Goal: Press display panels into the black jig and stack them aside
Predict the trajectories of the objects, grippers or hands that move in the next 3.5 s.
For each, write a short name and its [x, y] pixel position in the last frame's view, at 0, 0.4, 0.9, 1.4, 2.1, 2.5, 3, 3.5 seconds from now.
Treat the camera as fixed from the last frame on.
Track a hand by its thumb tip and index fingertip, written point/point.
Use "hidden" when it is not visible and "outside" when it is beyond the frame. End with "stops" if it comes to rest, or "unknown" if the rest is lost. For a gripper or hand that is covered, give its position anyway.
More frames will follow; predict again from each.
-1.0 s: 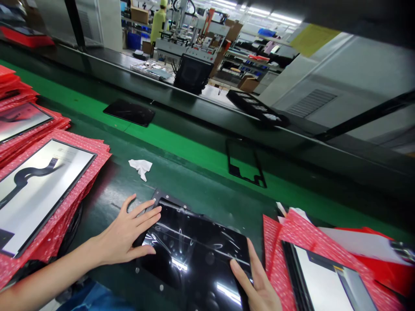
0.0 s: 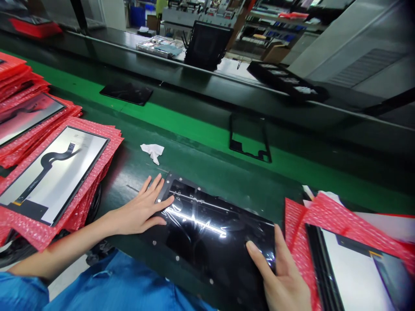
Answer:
black display panel: [217, 244] [211, 240] [199, 231] [198, 232] [193, 226] [194, 225] [198, 230] [201, 236]
left hand: [162, 218]/[177, 198] [163, 221]/[176, 198] [174, 204]/[184, 182] [178, 205]/[184, 178] [155, 224]/[171, 203] [156, 224]/[169, 201] [161, 240]/[163, 197] [165, 245]/[163, 196]
right hand: [249, 238]/[278, 228] [247, 240]/[263, 226] [272, 240]/[254, 218] [259, 237]/[246, 213] [241, 293]/[261, 245] [263, 274]/[259, 251] [241, 219]/[234, 201] [228, 206]/[216, 192]

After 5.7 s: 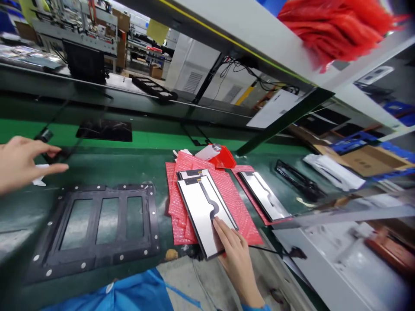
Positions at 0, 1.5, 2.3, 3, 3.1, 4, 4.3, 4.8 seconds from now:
black display panel: [207, 212] hidden [123, 218] [121, 219] [121, 219] [121, 225] [121, 225] [125, 225]
thin black plastic frame: [73, 125] [52, 226] hidden hidden hidden hidden hidden hidden
left hand: [67, 161]/[57, 152] [46, 229]/[57, 215] [65, 233]/[68, 204] [65, 233]/[67, 203] [65, 233]/[67, 203] [52, 225]/[66, 202] [56, 228]/[72, 209] [65, 243]/[76, 210]

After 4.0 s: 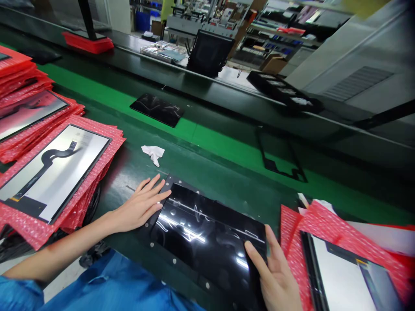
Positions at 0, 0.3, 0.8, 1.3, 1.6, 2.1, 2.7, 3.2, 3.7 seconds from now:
black display panel: [211, 246] [212, 247] [212, 248] [180, 232] [173, 234] [170, 230] [168, 223] [174, 217] [182, 227]
left hand: [159, 205]/[172, 191] [161, 209]/[174, 200] [161, 225]/[177, 203] [166, 209]/[176, 198] [173, 201]/[182, 181] [169, 200]/[182, 182] [151, 221]/[168, 203] [154, 228]/[166, 202] [158, 251]/[164, 200]
right hand: [247, 237]/[268, 226] [246, 239]/[270, 229] [246, 240]/[267, 234] [263, 247]/[254, 232] [265, 244]/[248, 224] [257, 253]/[241, 228] [237, 296]/[256, 250] [268, 275]/[266, 249] [227, 220]/[215, 198]

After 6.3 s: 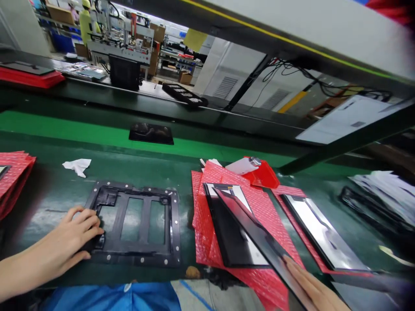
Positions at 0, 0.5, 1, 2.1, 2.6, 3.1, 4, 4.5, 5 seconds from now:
black display panel: hidden hidden [136, 221] [132, 220] [134, 225] [135, 224] [129, 216] stops
left hand: [93, 245]/[106, 235] [102, 261]/[106, 228] [99, 228]/[105, 200] [94, 215]/[101, 194] [90, 215]/[103, 198] [98, 229]/[105, 199] [108, 205]/[110, 179] [101, 213]/[106, 188] [88, 232]/[100, 205]

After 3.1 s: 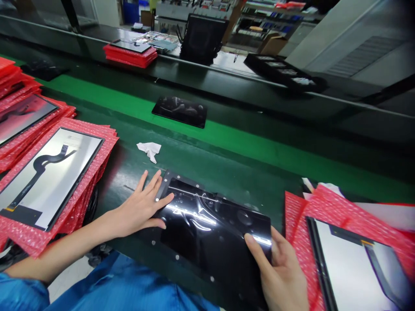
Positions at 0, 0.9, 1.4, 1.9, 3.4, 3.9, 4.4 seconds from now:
black display panel: [214, 242] [188, 231] [186, 223] [183, 224] [191, 226] [204, 231] [210, 229]
left hand: [165, 223]/[175, 194] [175, 201]/[185, 176] [167, 206]/[176, 182] [155, 221]/[170, 200] [164, 231]/[166, 196] [157, 217]/[167, 202] [156, 199]/[173, 211]
right hand: [250, 232]/[265, 220] [263, 238]/[247, 214] [267, 256]/[247, 231] [243, 283]/[262, 234] [230, 213]/[215, 193] [232, 205]/[225, 190] [235, 201]/[227, 189]

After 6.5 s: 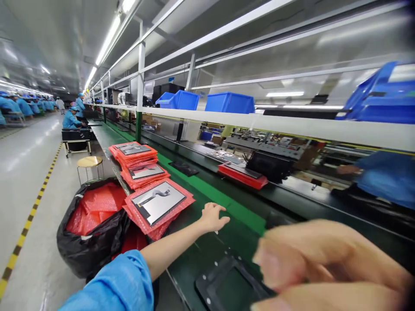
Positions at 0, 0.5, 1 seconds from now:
left hand: [230, 216]/[229, 210] [232, 227]/[229, 218] [244, 206]/[239, 201]

